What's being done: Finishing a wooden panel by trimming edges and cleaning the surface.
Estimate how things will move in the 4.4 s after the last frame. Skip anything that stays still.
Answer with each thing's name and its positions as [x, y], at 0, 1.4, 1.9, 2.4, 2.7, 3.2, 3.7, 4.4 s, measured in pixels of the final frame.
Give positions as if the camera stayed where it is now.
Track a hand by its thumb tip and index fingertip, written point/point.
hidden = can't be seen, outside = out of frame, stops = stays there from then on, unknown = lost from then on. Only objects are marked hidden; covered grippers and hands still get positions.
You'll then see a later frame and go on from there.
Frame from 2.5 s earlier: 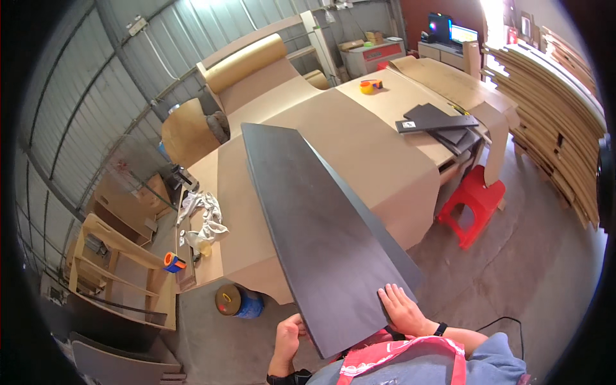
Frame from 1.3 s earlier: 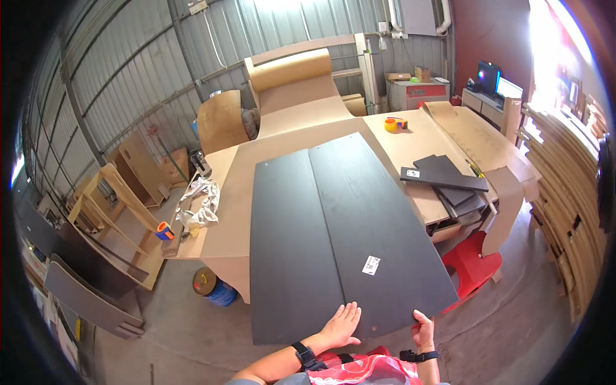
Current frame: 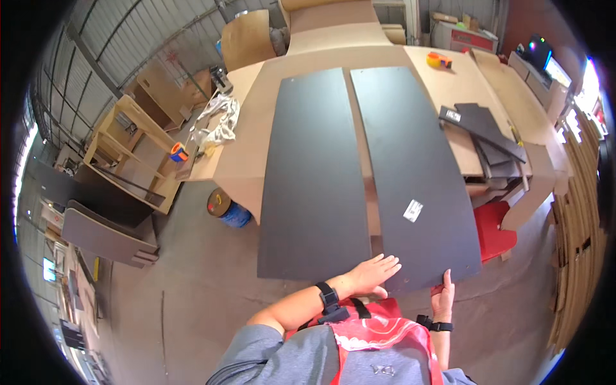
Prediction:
long dark gray panel with white label: [409, 164] [392, 130] stops
long dark gray panel with groove and white label: [313, 164] [279, 169] [262, 145] [321, 142] [360, 148] [354, 141] [346, 158] [321, 159]
left hand: [382, 296]/[397, 266] [279, 264]/[287, 264] [226, 239]/[232, 234] [321, 221]/[326, 222] [332, 228]/[347, 239] [353, 240]/[367, 250] [300, 239]/[317, 249] [273, 242]/[281, 251]
right hand: [447, 272]/[441, 270] [313, 283]/[310, 256] [296, 273]/[304, 238] [334, 259]/[369, 231] [362, 270]/[371, 257] [377, 277]/[391, 257] [384, 277]/[392, 261] [343, 282]/[339, 276]

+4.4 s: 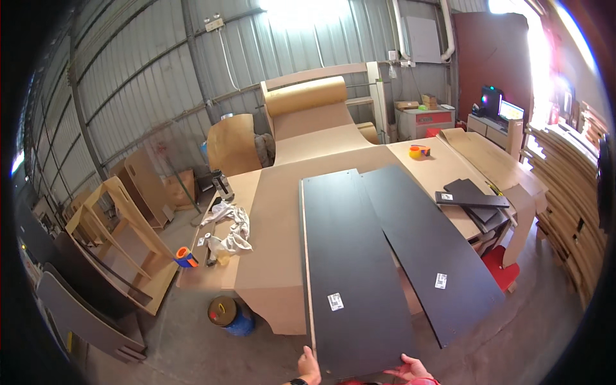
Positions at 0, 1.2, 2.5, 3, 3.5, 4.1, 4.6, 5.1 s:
gray handheld barcode scanner: [211, 251] [211, 251] [208, 245] [235, 245] [322, 310] [315, 307] [428, 301] [449, 295]
left hand: [309, 343]/[315, 351] [316, 373]/[324, 379] [213, 260]/[211, 262] [238, 280]/[243, 273] [273, 339]/[278, 333] [269, 350]/[274, 344] [262, 355]/[264, 348] [267, 355]/[269, 349]
right hand: [394, 357]/[387, 355] [400, 330]/[390, 334] [365, 377]/[360, 377] [318, 326]/[320, 320] [339, 309]/[337, 312] [332, 304]/[330, 308] [438, 290]/[437, 294] [464, 285]/[459, 287]

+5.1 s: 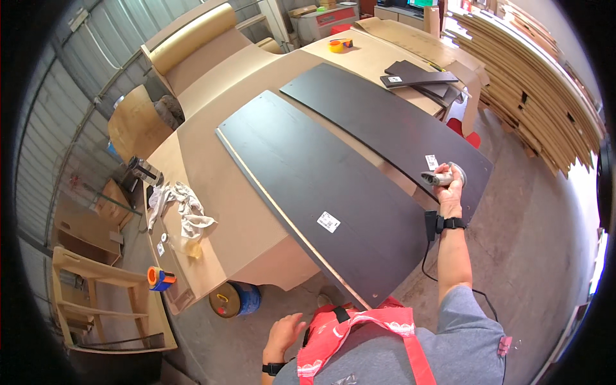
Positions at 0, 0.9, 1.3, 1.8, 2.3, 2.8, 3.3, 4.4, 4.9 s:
long dark gray panel with white label: [385, 120] [385, 120] [385, 120] [385, 120] [392, 137] [397, 136] [401, 137] [353, 143] [341, 172]
gray handheld barcode scanner: [445, 177] [229, 287] [191, 270] stops
left hand: [306, 323]/[301, 315] [268, 289]/[255, 278] [204, 278]/[190, 276] [228, 283]/[218, 277] [318, 314]/[316, 308] [321, 311]/[320, 306] [321, 312]/[320, 306] [362, 236]/[365, 235] [373, 299]/[369, 291]
right hand: [451, 163]/[447, 166] [312, 286]/[306, 275] [328, 294]/[325, 286] [434, 253]/[435, 245] [451, 225]/[453, 220] [457, 222]/[454, 226] [459, 228]/[457, 231] [423, 230]/[410, 234] [454, 243]/[445, 244]

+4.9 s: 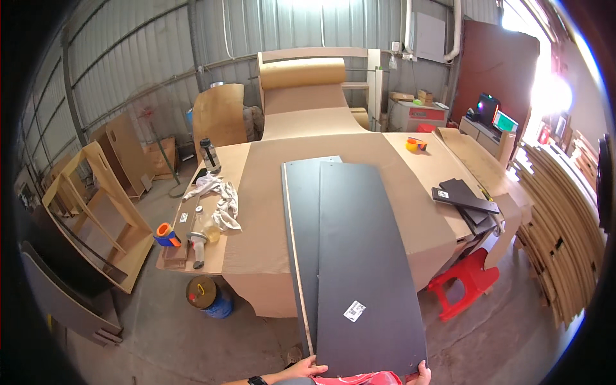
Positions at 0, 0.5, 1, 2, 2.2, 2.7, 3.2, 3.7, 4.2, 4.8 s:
long dark gray panel with white label: [364, 250] [340, 247] [337, 246] [332, 243] [332, 247] [335, 241] [342, 236] [345, 240] [349, 254] [346, 258]
long dark gray panel with groove and white label: [305, 245] [305, 245] [341, 252] [340, 250] [341, 253] [326, 251] [327, 255] [340, 248] [365, 266] [358, 266]
left hand: [326, 361]/[327, 355] [320, 354]/[321, 352] [317, 350]/[317, 352] [317, 336]/[308, 338] [309, 339]/[302, 340] [309, 336]/[306, 342] [332, 329]/[329, 333] [330, 339]/[313, 340] [320, 352]/[311, 345] [309, 361]/[307, 358]
right hand: [422, 351]/[415, 349] [418, 333]/[412, 331] [415, 335]/[409, 332] [397, 310]/[406, 315] [393, 317]/[402, 324] [386, 307]/[396, 308] [377, 285]/[385, 280] [400, 300]/[404, 293] [417, 321]/[419, 311] [368, 360]/[364, 340]

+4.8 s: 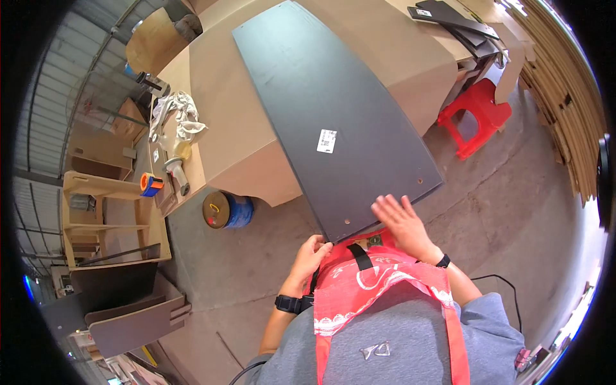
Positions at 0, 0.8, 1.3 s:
left hand: [330, 242]/[329, 238] [339, 236]/[332, 222] [339, 234]/[332, 223]
right hand: [392, 226]/[380, 201] [359, 231]/[350, 221] [359, 231]/[348, 221]

